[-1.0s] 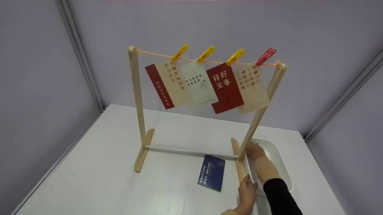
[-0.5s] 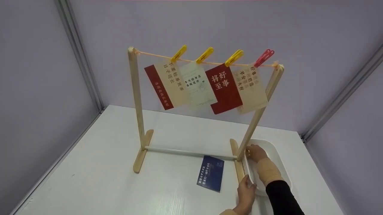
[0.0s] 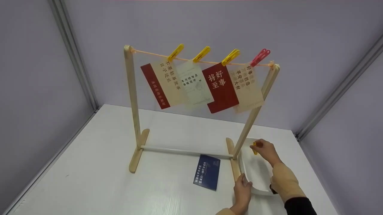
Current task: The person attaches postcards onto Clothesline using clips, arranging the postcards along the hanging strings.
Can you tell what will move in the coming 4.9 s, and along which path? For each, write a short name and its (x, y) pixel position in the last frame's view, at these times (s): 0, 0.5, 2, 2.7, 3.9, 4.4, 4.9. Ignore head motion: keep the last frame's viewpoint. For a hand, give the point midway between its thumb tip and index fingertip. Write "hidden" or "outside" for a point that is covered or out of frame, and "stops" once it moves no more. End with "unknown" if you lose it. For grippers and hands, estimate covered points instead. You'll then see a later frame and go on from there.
dark blue postcard: (206, 173) (206, 173) (207, 171) (216, 174) (204, 167) (199, 171) (197, 173)
yellow clothespin: (255, 148) (256, 151) (264, 171) stops
left hand: (247, 179) (248, 181) (220, 177) (206, 179) (191, 163) (185, 159) (182, 162)
right hand: (251, 145) (255, 148) (265, 168) stops

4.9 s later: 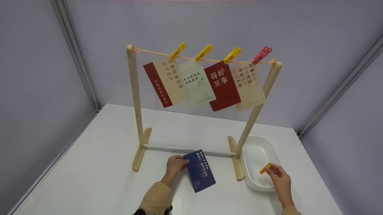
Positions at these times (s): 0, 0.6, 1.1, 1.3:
dark blue postcard: (199, 171) (183, 145) (165, 113) (157, 100)
yellow clothespin: (265, 168) (270, 155) (262, 119) (251, 103)
left hand: (185, 160) (168, 135) (145, 106) (137, 95)
right hand: (267, 165) (273, 152) (266, 117) (257, 103)

